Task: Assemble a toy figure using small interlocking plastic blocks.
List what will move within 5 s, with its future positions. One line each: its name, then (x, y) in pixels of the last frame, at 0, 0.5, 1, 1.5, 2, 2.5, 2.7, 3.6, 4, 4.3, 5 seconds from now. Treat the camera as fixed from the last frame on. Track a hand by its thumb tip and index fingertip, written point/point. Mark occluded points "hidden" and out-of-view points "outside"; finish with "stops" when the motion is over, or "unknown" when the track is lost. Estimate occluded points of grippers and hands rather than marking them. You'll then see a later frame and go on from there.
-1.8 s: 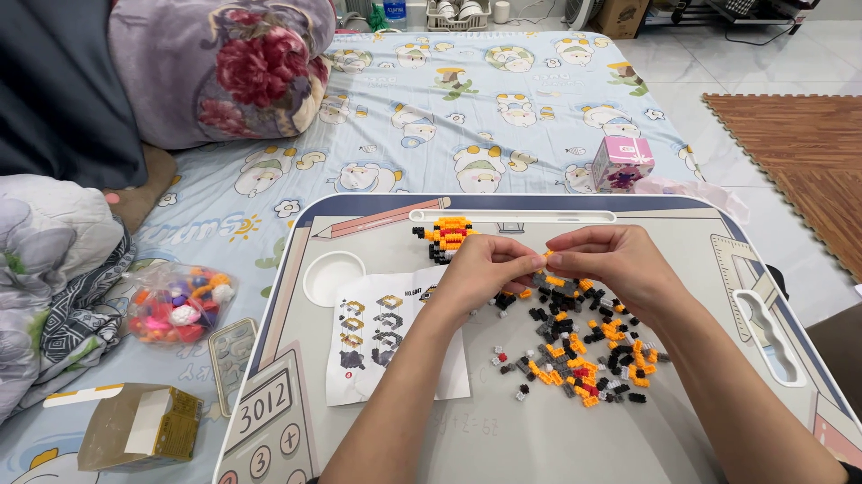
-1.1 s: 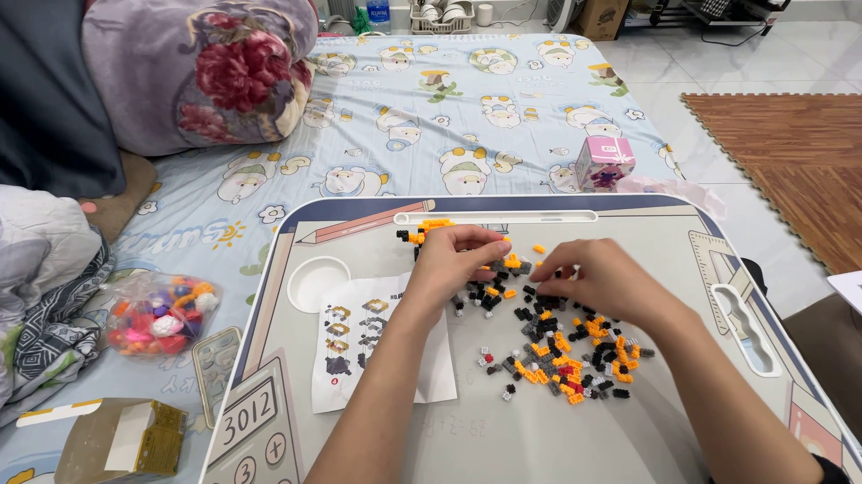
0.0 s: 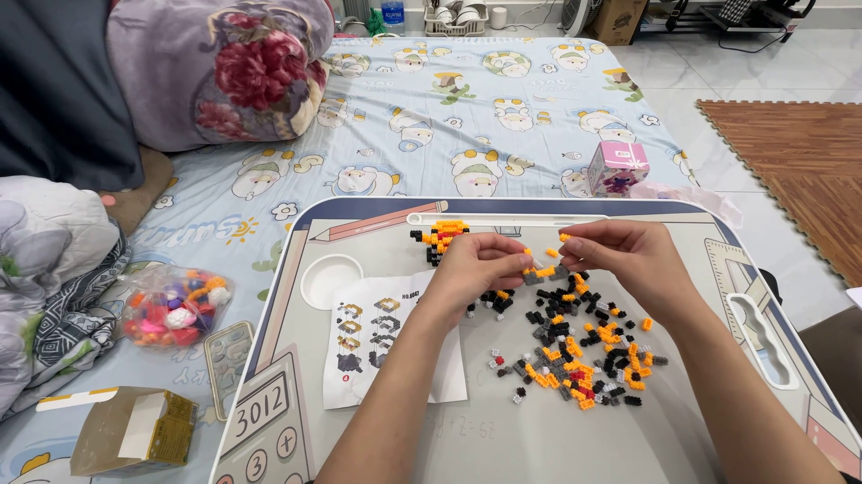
tiny orange block: (564, 238) (549, 250) (542, 257) (544, 258) (545, 259) (543, 261) (543, 261) hidden hidden hidden hidden
left hand: (530, 262)/(527, 254) (535, 266)/(531, 248) (538, 267)/(535, 247) (542, 270)/(539, 252) (543, 270)/(541, 253) (541, 273)/(537, 255) stops
right hand: (569, 248)/(561, 233) (555, 250)/(546, 248) (548, 254)/(540, 254) (550, 256)/(543, 257) (550, 258)/(543, 258) (548, 258)/(543, 258) (548, 260)/(544, 259) (545, 267)/(542, 258) stops

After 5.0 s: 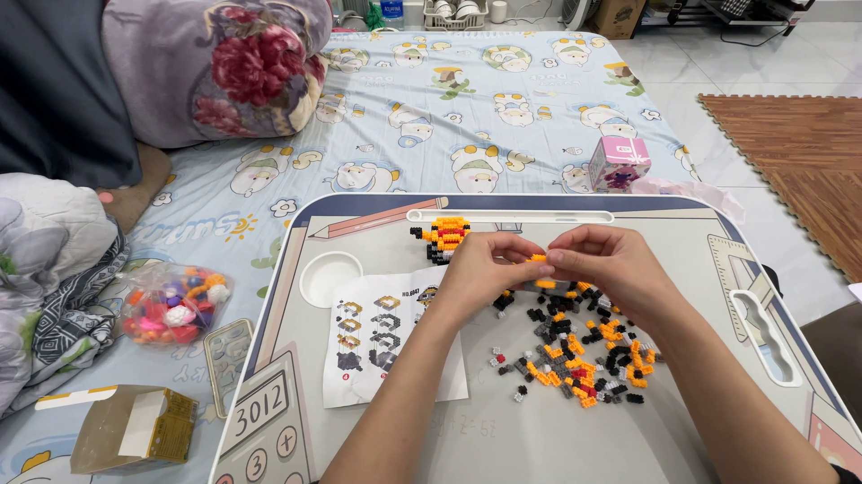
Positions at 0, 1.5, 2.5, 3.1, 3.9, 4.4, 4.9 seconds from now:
short orange block: hidden (570, 292) (552, 245) (553, 249) (550, 255) stops
left hand: (547, 272)/(539, 250) (541, 256)/(534, 258) (551, 263)/(544, 256) (550, 269)/(542, 265) stops
right hand: (545, 258)/(544, 250) (581, 297)/(580, 296) (559, 246)/(551, 239) (556, 252)/(547, 248) (556, 255)/(545, 253) stops

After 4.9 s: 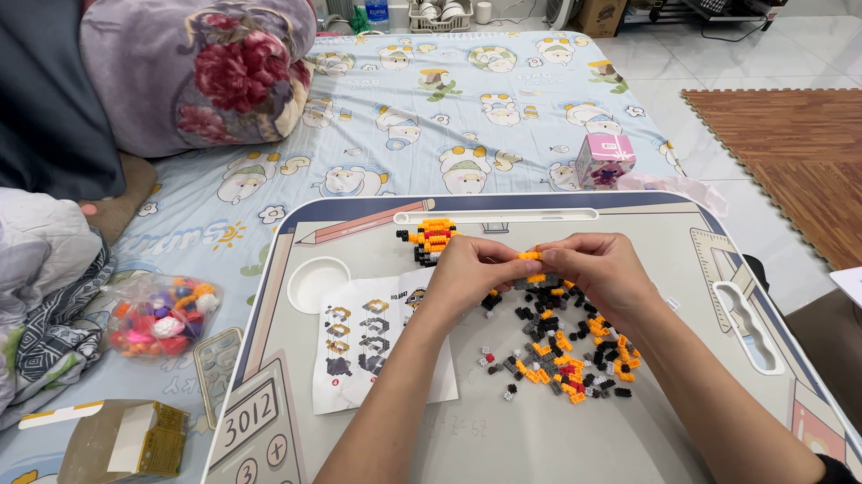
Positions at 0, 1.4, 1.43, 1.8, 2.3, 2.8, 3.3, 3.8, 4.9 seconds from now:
small orange block assembly: (529, 255) (530, 258) (530, 258) (528, 257) (528, 259) (529, 258) (532, 260) (536, 260) (510, 259)
left hand: (538, 269)/(529, 261) (534, 273)/(528, 265) (535, 273)/(528, 265) (535, 273)/(527, 264) (532, 273)/(527, 266) (541, 276)/(531, 262) (536, 269)/(528, 263) (540, 272)/(532, 259) (516, 253)/(515, 240)
right hand: (544, 258)/(537, 251) (543, 258)/(537, 255) (543, 258)/(537, 255) (540, 256)/(534, 254) (539, 259)/(535, 257) (541, 260)/(538, 244) (544, 263)/(544, 249) (545, 267)/(545, 252) (554, 301)/(550, 288)

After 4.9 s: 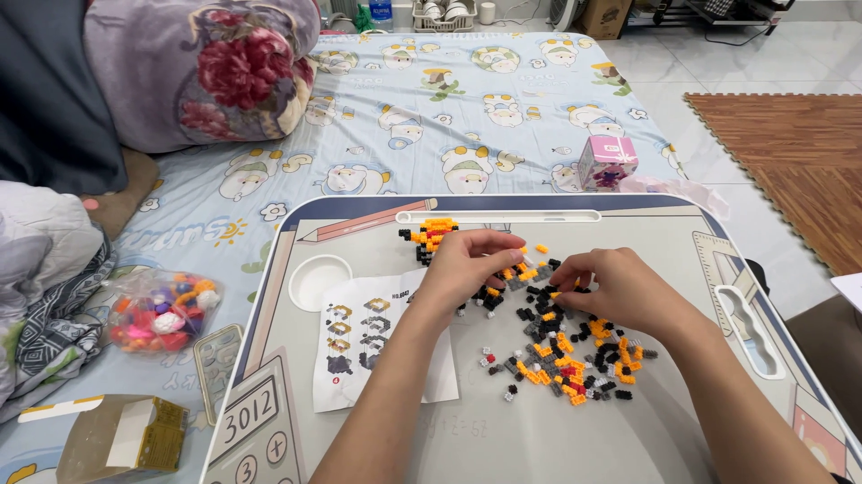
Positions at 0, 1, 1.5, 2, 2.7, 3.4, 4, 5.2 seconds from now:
small orange block assembly: (516, 262) (531, 276) (533, 269) (535, 270) (535, 271) (527, 260) (527, 259) (513, 256)
tiny orange block: (556, 294) (555, 240) (537, 249) (537, 251) (538, 250) hidden hidden hidden
left hand: (523, 256)/(522, 242) (533, 279)/(536, 271) (530, 269)/(532, 266) (534, 270)/(533, 265) (534, 271)/(532, 263) (545, 282)/(542, 270) (542, 288)/(542, 277) (530, 281)/(530, 256)
right hand: (560, 305)/(556, 291) (558, 249)/(554, 238) (542, 250)/(532, 250) (545, 250)/(533, 255) (537, 256)/(529, 257) (536, 250)/(527, 251) (554, 247)/(550, 262) (552, 319)/(548, 319)

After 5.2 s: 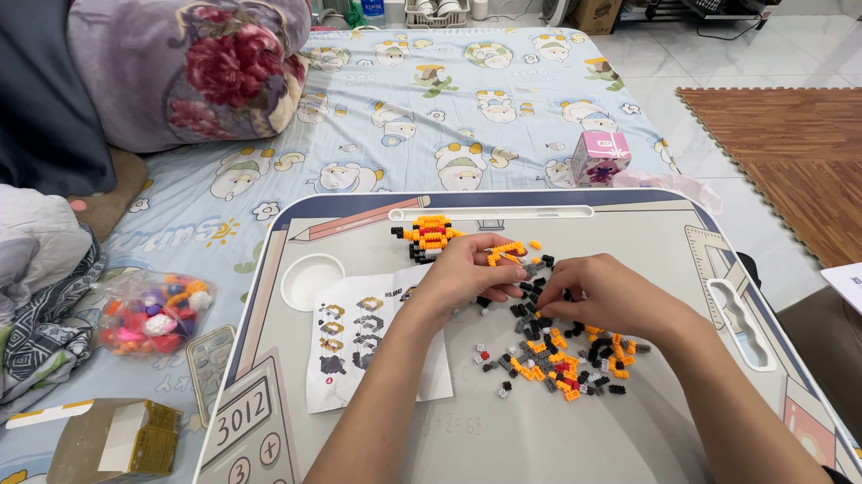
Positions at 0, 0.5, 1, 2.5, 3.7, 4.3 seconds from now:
small orange block assembly: (506, 253) (506, 252) (504, 251) (522, 269) stops
tiny orange block: (539, 315) (538, 319) (536, 313) (545, 240) (532, 250) (533, 250)
right hand: (547, 316)/(542, 316) (548, 325)/(540, 326) (544, 325)/(536, 318) (550, 240)/(544, 234) (535, 248)/(524, 250) (534, 249)/(524, 251)

